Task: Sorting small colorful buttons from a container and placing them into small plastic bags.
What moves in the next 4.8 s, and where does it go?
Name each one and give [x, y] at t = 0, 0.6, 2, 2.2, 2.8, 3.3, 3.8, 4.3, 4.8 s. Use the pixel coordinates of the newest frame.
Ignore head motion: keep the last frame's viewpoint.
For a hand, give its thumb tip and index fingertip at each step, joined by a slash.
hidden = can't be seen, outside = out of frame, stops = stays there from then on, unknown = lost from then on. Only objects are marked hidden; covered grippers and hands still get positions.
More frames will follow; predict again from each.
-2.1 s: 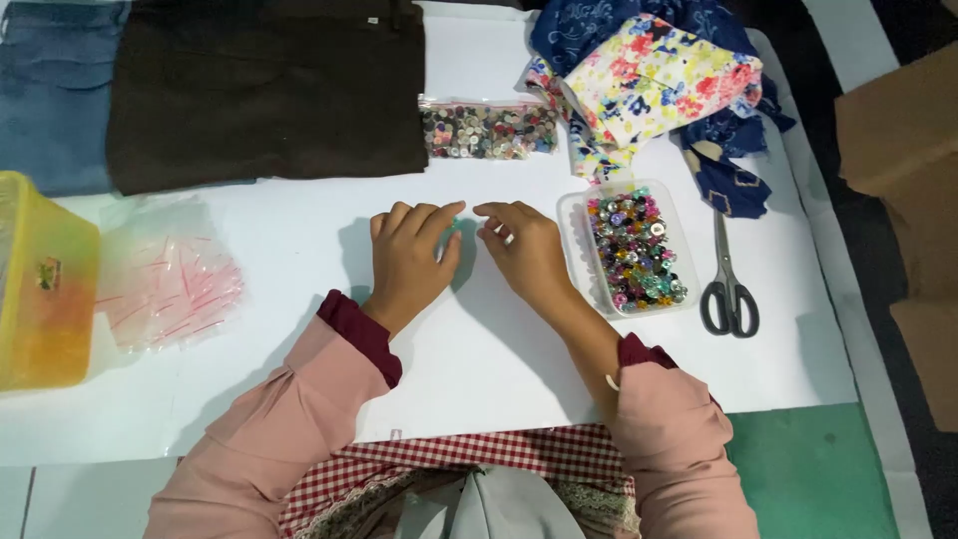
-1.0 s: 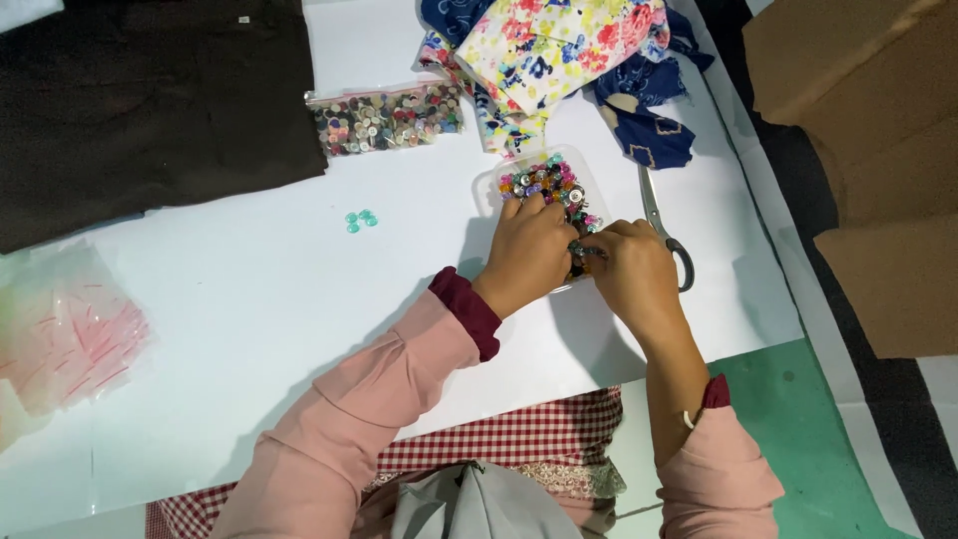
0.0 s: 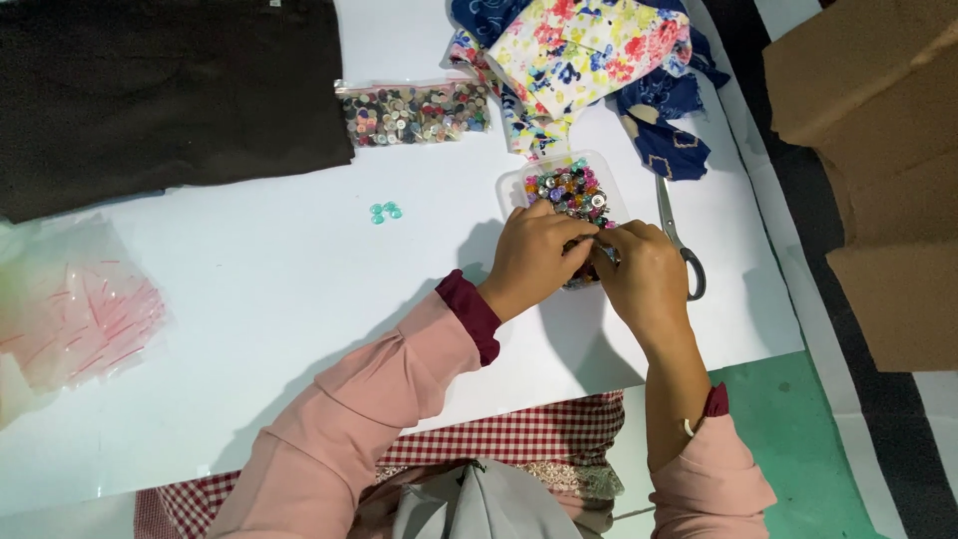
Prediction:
teal button: [594, 235] [387, 229] hidden [382, 229] stops
teal button: [600, 244] [422, 220] hidden [399, 221] stops
left hand: [588, 241]/[592, 232] [383, 235]/[387, 223] [431, 235]/[435, 222] [503, 247]/[511, 234] [570, 255]/[579, 241] [565, 248]/[575, 237] [558, 242]/[562, 237] [553, 257]/[547, 257] [555, 261]/[553, 253]
right hand: [599, 253]/[599, 240] [432, 230]/[422, 212] [543, 214]/[533, 198] [619, 222]/[614, 207] [605, 260]/[599, 249] [594, 251]/[588, 240] [600, 245]/[593, 238] [592, 251]/[589, 240] [595, 252]/[591, 238]

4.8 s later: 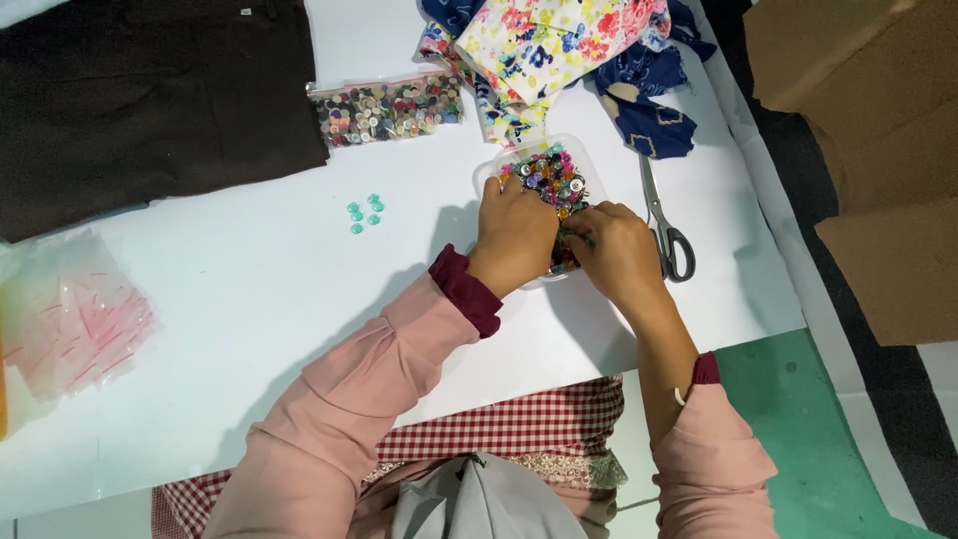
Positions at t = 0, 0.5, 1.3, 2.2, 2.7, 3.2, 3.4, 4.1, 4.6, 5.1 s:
small clear zip bag: hidden hidden hidden hidden hidden hidden [42, 352] [117, 318] [283, 210] [284, 217]
teal button: hidden [535, 243] [359, 240] stops
teal button: hidden [573, 223] [383, 229] stops
left hand: [535, 251]/[532, 243] [534, 247]/[530, 242] [360, 248]/[353, 240] [342, 258]/[326, 224] [110, 333]/[71, 311] [64, 375]/outside [59, 372]/outside [111, 320]/[97, 316] [272, 207]/[275, 207] [294, 210]/[276, 222]
right hand: [574, 240]/[569, 225] [580, 232]/[574, 215] [394, 235]/[383, 224] [368, 242]/[355, 229] [199, 287]/[184, 280] [54, 342]/[38, 338] [62, 343]/[58, 340] [139, 304]/[119, 307] [297, 193]/[287, 193] [282, 209]/[274, 203]

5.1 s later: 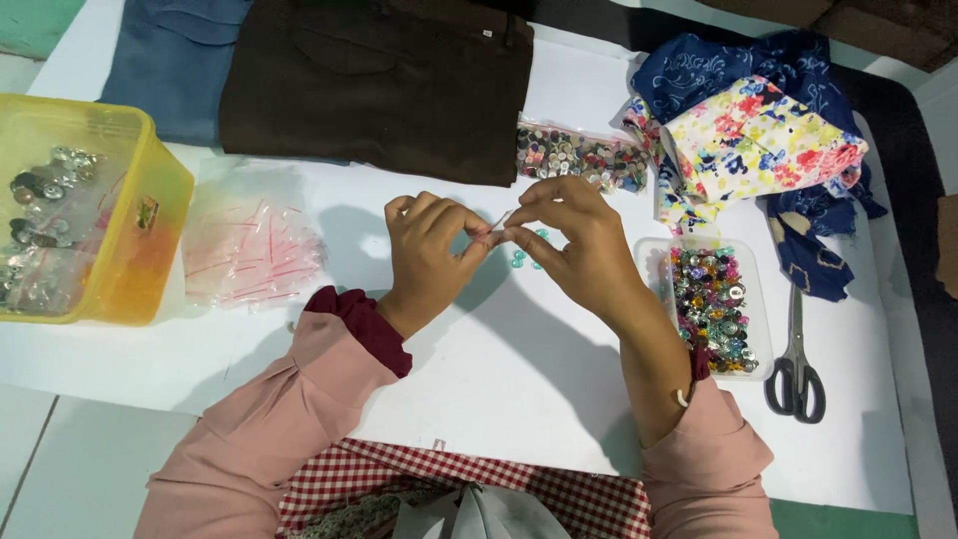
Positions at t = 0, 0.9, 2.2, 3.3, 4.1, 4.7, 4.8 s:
left hand: [497, 225]/[483, 232] [519, 259]/[513, 204] [508, 245]/[491, 202] [514, 251]/[500, 206] stops
right hand: [511, 226]/[507, 219] [507, 241]/[506, 228] [550, 263]/[539, 255] [550, 240]/[536, 236] [529, 242]/[526, 231] [514, 228]/[513, 203] [530, 211]/[527, 194]

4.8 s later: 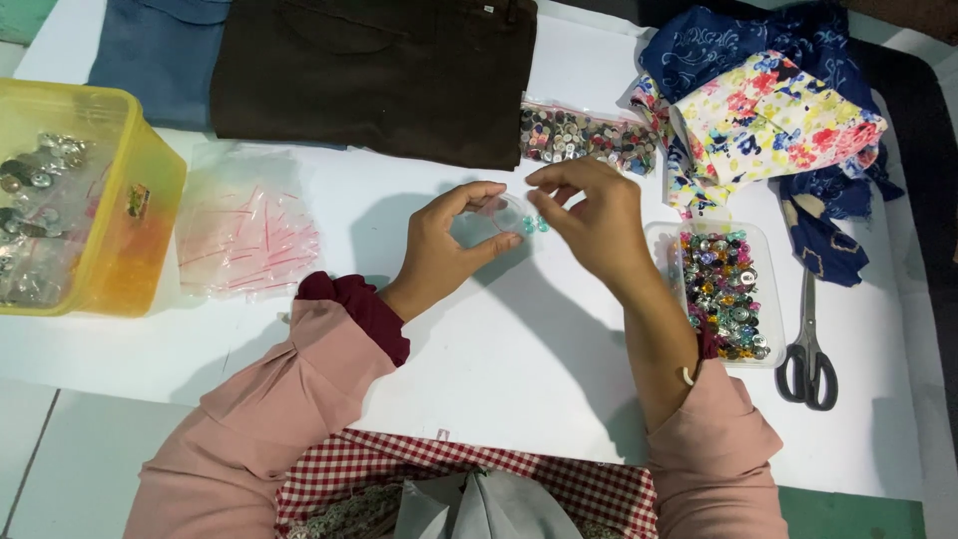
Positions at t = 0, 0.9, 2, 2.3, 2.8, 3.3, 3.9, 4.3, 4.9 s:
small clear zip bag: [488, 220] [490, 220] [490, 215] [491, 215] [486, 222] [483, 210] [374, 244] [139, 244] [75, 170]
left hand: [518, 239]/[502, 191] [522, 242]/[503, 191] [511, 234]/[496, 193] [518, 236]/[503, 194] [512, 242]/[500, 187] [502, 232]/[495, 185] [365, 253]/[355, 247] [116, 321]/[95, 314] outside
right hand: [534, 196]/[531, 178] [541, 202]/[534, 176] [535, 214]/[528, 203] [510, 201]/[509, 185] [500, 227]/[501, 217] [503, 211]/[497, 201] [374, 235]/[378, 227] [122, 198]/[147, 206] [28, 119]/[31, 137]

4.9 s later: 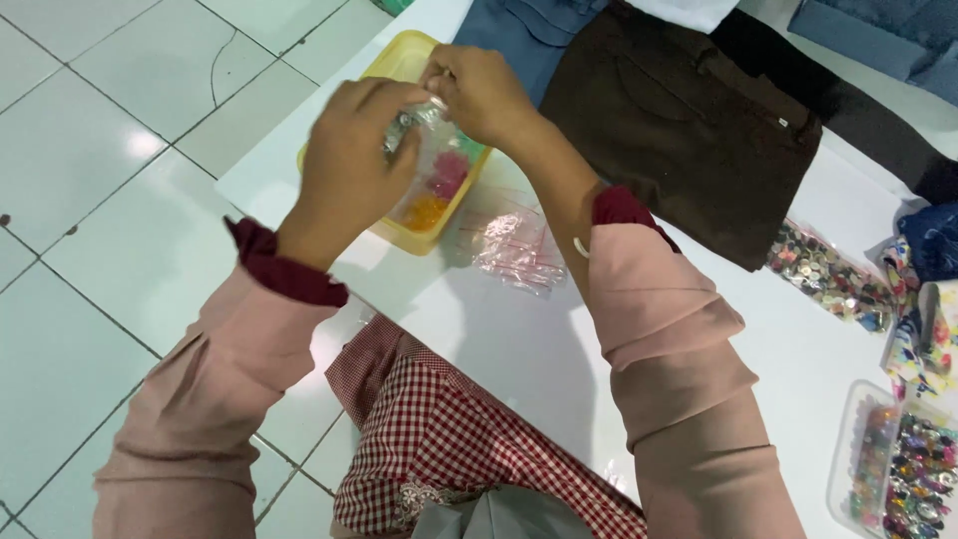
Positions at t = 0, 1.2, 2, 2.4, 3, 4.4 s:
left hand: [408, 131]/[426, 98] [561, 168]/[575, 155] [902, 470]/[916, 464] [909, 470]/[908, 465] [954, 477]/[957, 476] [740, 337]/[757, 332]
right hand: [436, 79]/[429, 92] [567, 185]/[577, 184] outside [946, 510]/[956, 487] outside [765, 350]/[772, 338]

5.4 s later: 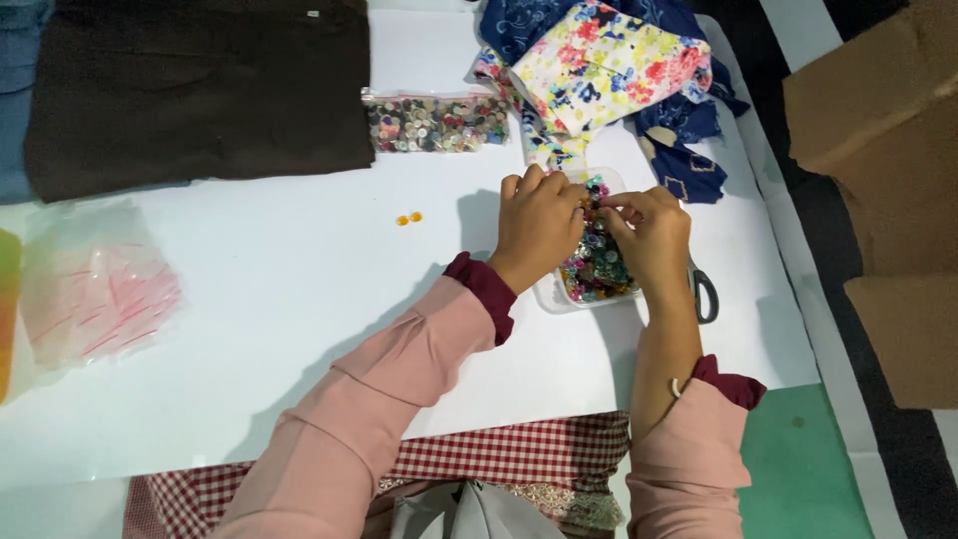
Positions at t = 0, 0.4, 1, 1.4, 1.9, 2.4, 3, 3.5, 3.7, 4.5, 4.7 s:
amber button: hidden hidden [587, 204] [535, 208] [408, 237] stops
amber button: hidden hidden [597, 208] [602, 201] [440, 229] [419, 231] stops
left hand: [578, 207]/[583, 198] [578, 208]/[577, 199] [589, 206]/[584, 201] [532, 215]/[531, 207] [403, 241]/[404, 235] [400, 242]/[403, 231] [413, 236]/[417, 222] [545, 221]/[552, 208] [557, 193]/[558, 206] [560, 199]/[575, 189] [558, 202]/[577, 193]
right hand: [607, 213]/[607, 202] [594, 218]/[600, 208] [598, 215]/[599, 205] [606, 205]/[607, 198] [449, 232]/[441, 225] [431, 233]/[424, 230] [449, 226]/[438, 217] [580, 218]/[571, 198] [572, 224]/[565, 203] [584, 227]/[573, 218] [584, 226]/[576, 215]

